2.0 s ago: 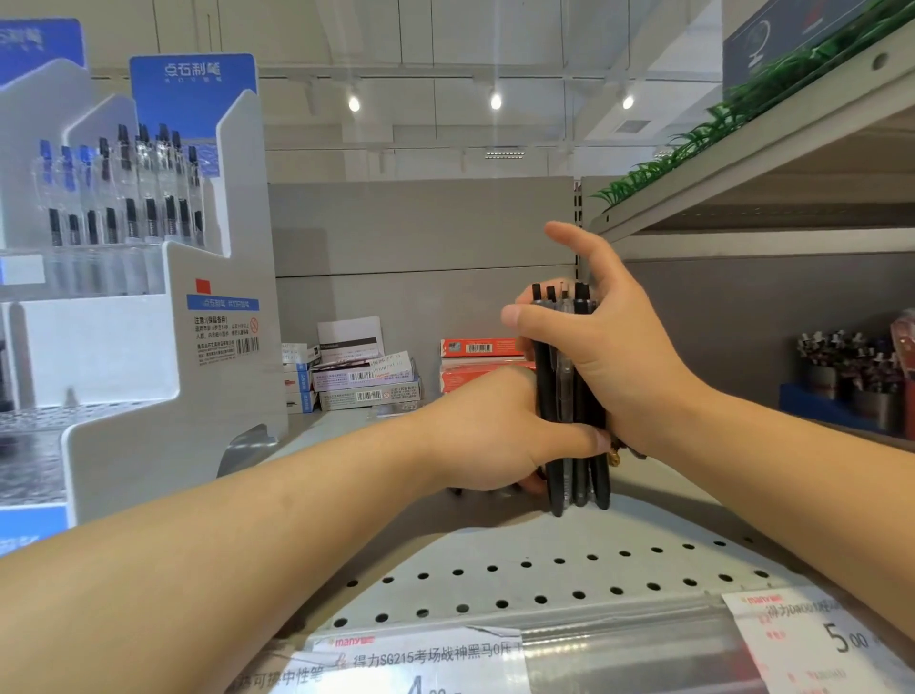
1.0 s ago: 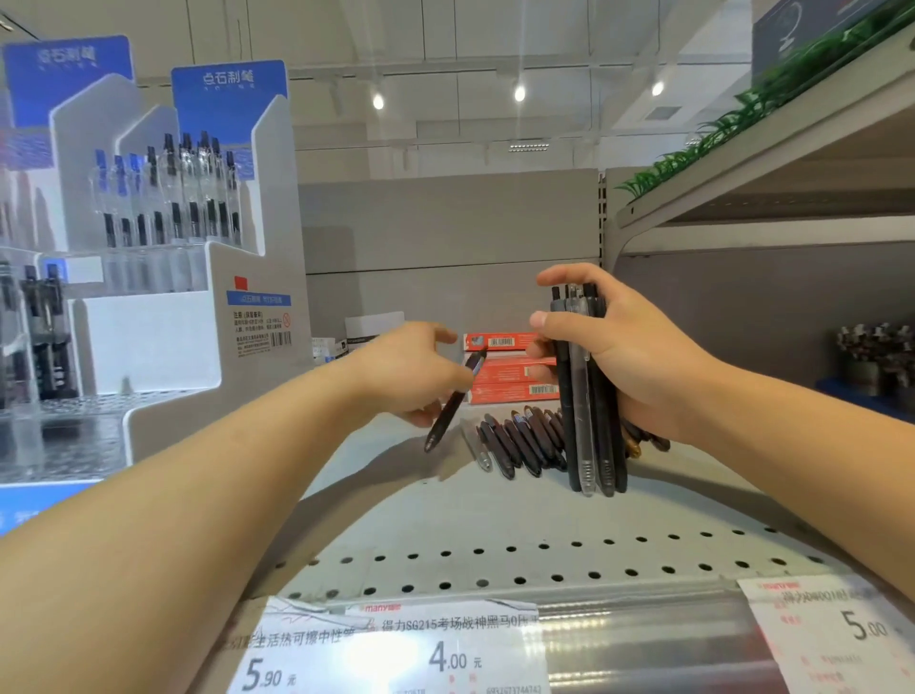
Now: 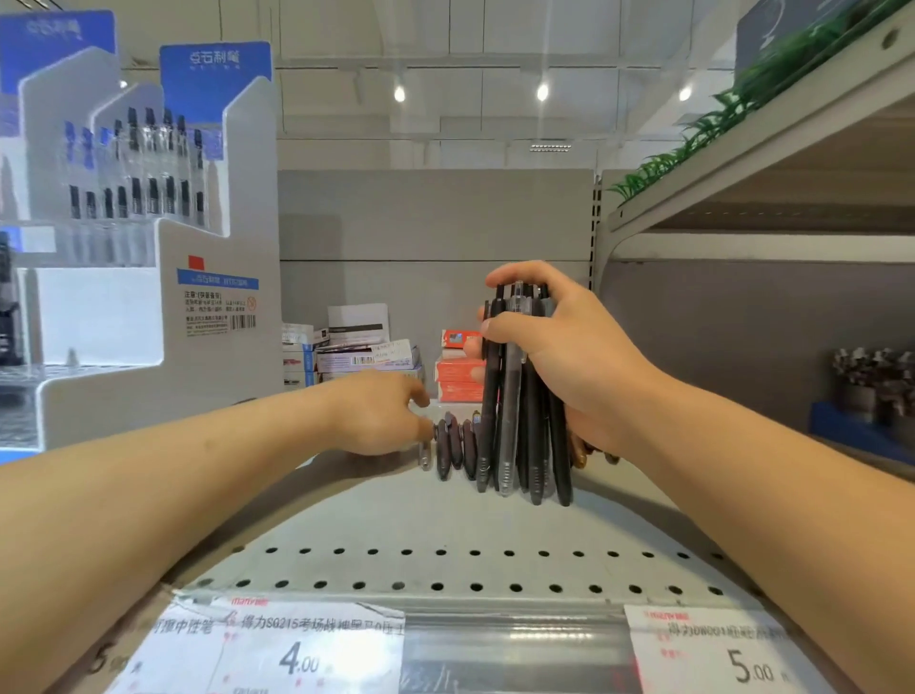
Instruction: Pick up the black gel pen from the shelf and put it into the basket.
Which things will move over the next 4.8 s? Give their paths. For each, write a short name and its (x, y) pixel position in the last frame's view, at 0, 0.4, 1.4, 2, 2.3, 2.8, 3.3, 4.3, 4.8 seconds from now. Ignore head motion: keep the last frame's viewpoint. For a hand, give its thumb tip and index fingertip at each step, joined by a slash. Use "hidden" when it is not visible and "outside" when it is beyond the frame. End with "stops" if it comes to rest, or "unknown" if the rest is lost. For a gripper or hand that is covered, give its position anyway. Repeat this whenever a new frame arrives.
bunch of black and clear gel pens: (520, 396) (521, 394) (516, 395) (522, 395) (520, 393) (549, 375) (913, 382) (815, 529) (823, 534)
clear gel pen: (425, 446) (384, 425) (467, 389) (471, 387) (471, 387) hidden hidden hidden hidden
black gel pen: hidden hidden (442, 453) (420, 365) (452, 386) (536, 363) hidden hidden hidden
left hand: (437, 422)/(434, 395) (400, 411)/(403, 373) (450, 410)/(458, 400) (439, 367)/(448, 340) (460, 395)/(458, 398) (517, 391)/(515, 420) (813, 482)/(772, 455) (763, 515)/(752, 515) (838, 548)/(802, 519)
right hand: (483, 331)/(479, 285) (474, 337)/(472, 281) (466, 344)/(473, 277) (473, 339)/(479, 274) (468, 334)/(479, 270) (501, 323)/(510, 288) (803, 374)/(780, 305) (800, 534)/(703, 470) outside

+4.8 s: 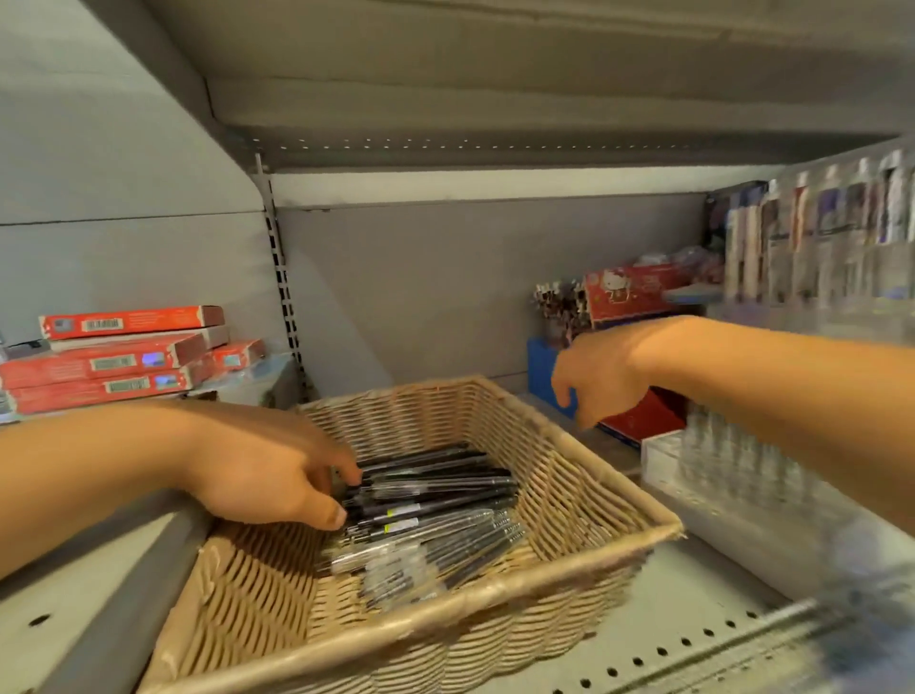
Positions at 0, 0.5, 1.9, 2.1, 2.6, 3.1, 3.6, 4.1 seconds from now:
left hand: (362, 516)/(380, 481) (358, 516)/(379, 477) (3, 333)/(8, 330) outside outside outside outside outside
right hand: (580, 418)/(587, 407) (565, 449)/(578, 459) (150, 386)/(156, 370) outside/(39, 387) outside outside outside outside

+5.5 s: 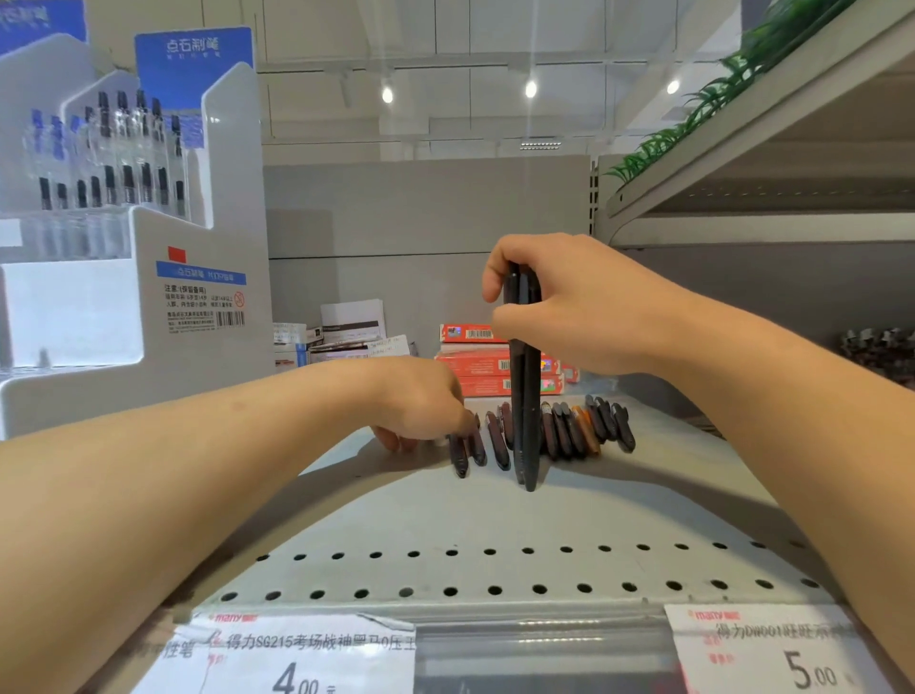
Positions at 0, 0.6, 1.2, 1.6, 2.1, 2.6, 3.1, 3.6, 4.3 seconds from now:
black gel pen: (457, 449) (487, 361) (499, 372) (497, 376) (511, 369) (524, 369) hidden hidden hidden
black gel pen: hidden hidden hidden (474, 436) (439, 419) (493, 375) (496, 369) (501, 373) (503, 375)
black gel pen: hidden hidden hidden hidden hidden hidden hidden (463, 447) (480, 371)
left hand: (471, 415)/(461, 413) (491, 348)/(507, 342) (506, 360)/(526, 373) (471, 377)/(484, 382) (457, 414)/(455, 396) (489, 396)/(520, 384) (479, 389)/(509, 386) (477, 426)/(455, 441) (483, 368)/(506, 348)
right hand: (489, 316)/(487, 304) (494, 316)/(456, 204) (467, 297)/(453, 280) (457, 311)/(478, 304) (486, 310)/(500, 304) (492, 302)/(472, 267) (481, 303)/(475, 297) (477, 302)/(489, 295) (483, 302)/(465, 226)

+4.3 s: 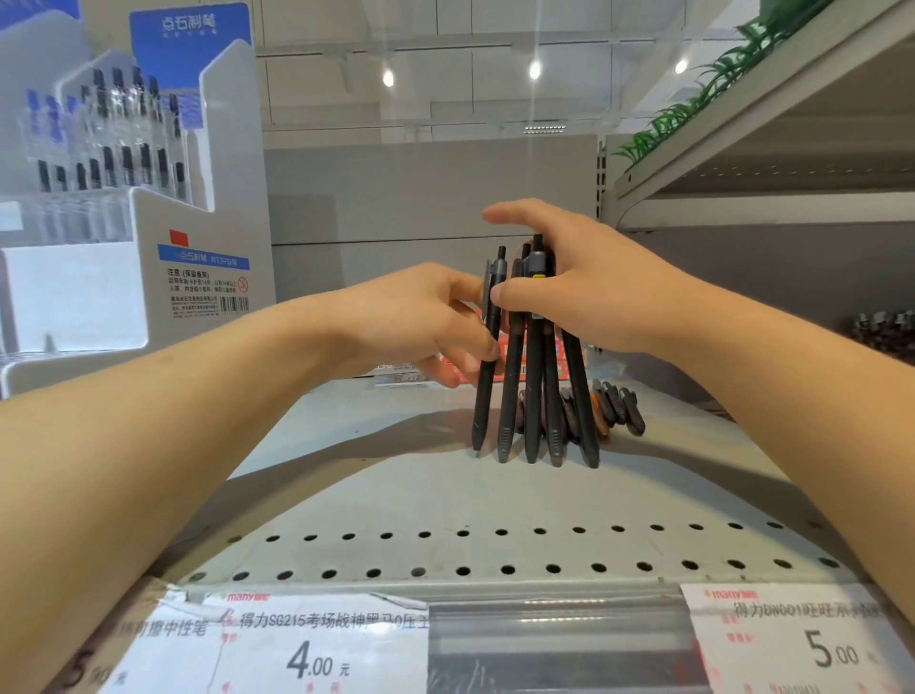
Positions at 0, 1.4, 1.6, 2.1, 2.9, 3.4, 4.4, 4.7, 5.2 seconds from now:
bunch of black gel pens: (543, 355) (499, 344) (488, 344) (493, 334) (529, 348) (589, 344) (656, 349) (626, 352) (678, 340)
black gel pen: hidden (448, 429) (435, 423) (418, 400) (520, 371) (580, 372) hidden hidden hidden
black gel pen: hidden hidden hidden hidden hidden (526, 408) (495, 368) (548, 363) (613, 352)
left hand: (490, 351)/(514, 331) (462, 408)/(457, 412) (436, 427)/(448, 394) (426, 401)/(433, 401) (544, 368)/(547, 350) (484, 366)/(491, 382) (488, 393)/(491, 397) (555, 384)/(552, 402) (644, 394)/(591, 426)
right hand: (490, 284)/(472, 206) (457, 294)/(472, 279) (472, 287)/(474, 276) (488, 275)/(450, 231) (492, 256)/(515, 218) (549, 326)/(542, 303) (599, 352)/(602, 328) (572, 364)/(558, 346) (593, 342)/(575, 333)

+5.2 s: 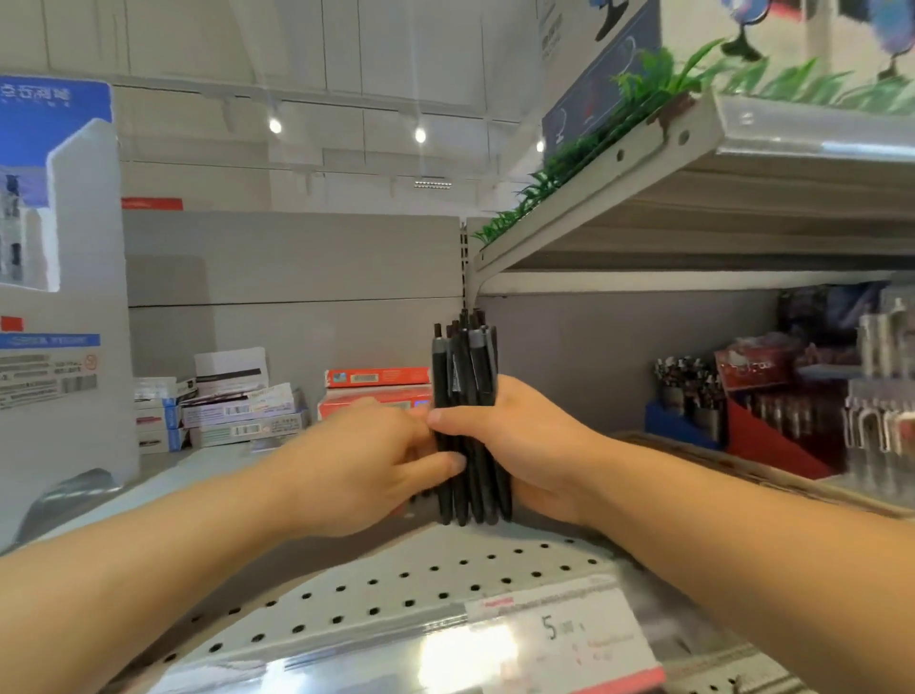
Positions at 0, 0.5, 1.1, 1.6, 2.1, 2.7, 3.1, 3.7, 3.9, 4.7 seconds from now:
bunch of black gel pens: (469, 419) (756, 385) (703, 513) (734, 542) (712, 538) hidden hidden hidden hidden hidden
bunch of black gel pens: hidden hidden hidden hidden hidden (379, 478) (496, 407) (525, 399) stops
left hand: (465, 454)/(430, 483) (656, 504)/(627, 483) (632, 517)/(610, 526) (614, 466)/(608, 479) (493, 384)/(477, 388) (406, 437)/(398, 440) (493, 388)/(507, 392) (496, 452)/(478, 449) (486, 456)/(468, 455) (498, 413)/(483, 422)
right hand: (427, 414)/(411, 409) (675, 394)/(717, 413) (698, 545)/(656, 532) (706, 548)/(657, 531) (607, 446)/(581, 428) (468, 394)/(464, 398) (474, 349)/(458, 366) (508, 353)/(512, 311) (505, 352)/(513, 297) (489, 352)/(503, 313)

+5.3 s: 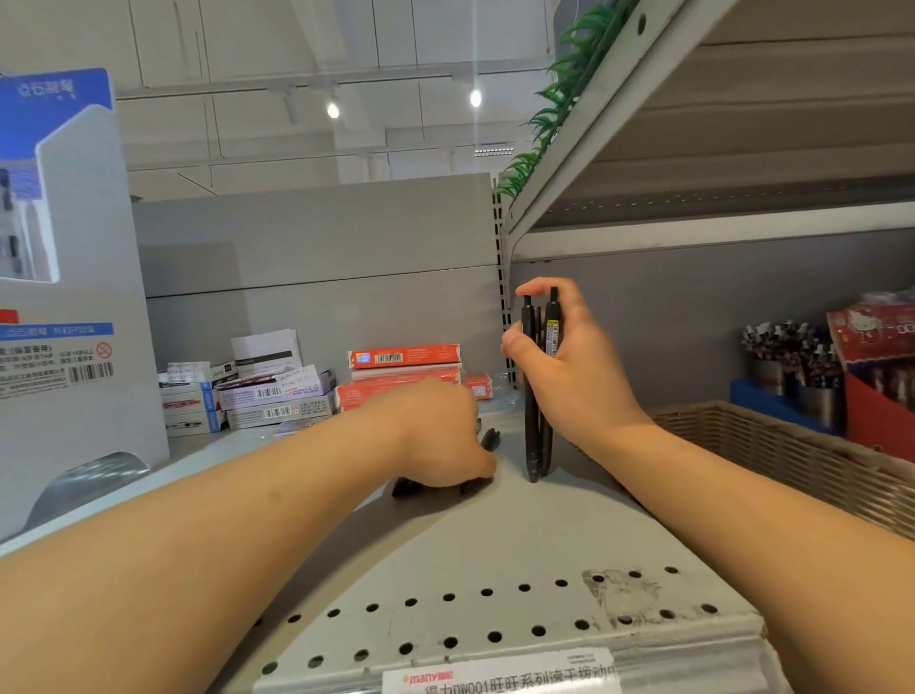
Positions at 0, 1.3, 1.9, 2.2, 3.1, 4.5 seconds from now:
bunch of black gel pens: (540, 384) (537, 391) (560, 380) (563, 378) (542, 381) (543, 383)
orange gel pen: (455, 464) (455, 464) (455, 464) (455, 464) (473, 443) (515, 384)
black gel pen: hidden (482, 439) (476, 385) (509, 370) (521, 381) hidden
left hand: (490, 455)/(449, 466) (478, 448)/(449, 450) (483, 375)/(490, 410) (501, 375)/(503, 410) (480, 424)/(457, 434) (461, 452)/(426, 463)
right hand: (506, 324)/(518, 289) (494, 334)/(479, 342) (537, 321)/(528, 330) (551, 317)/(535, 330) (505, 345)/(506, 343) (497, 356)/(501, 345)

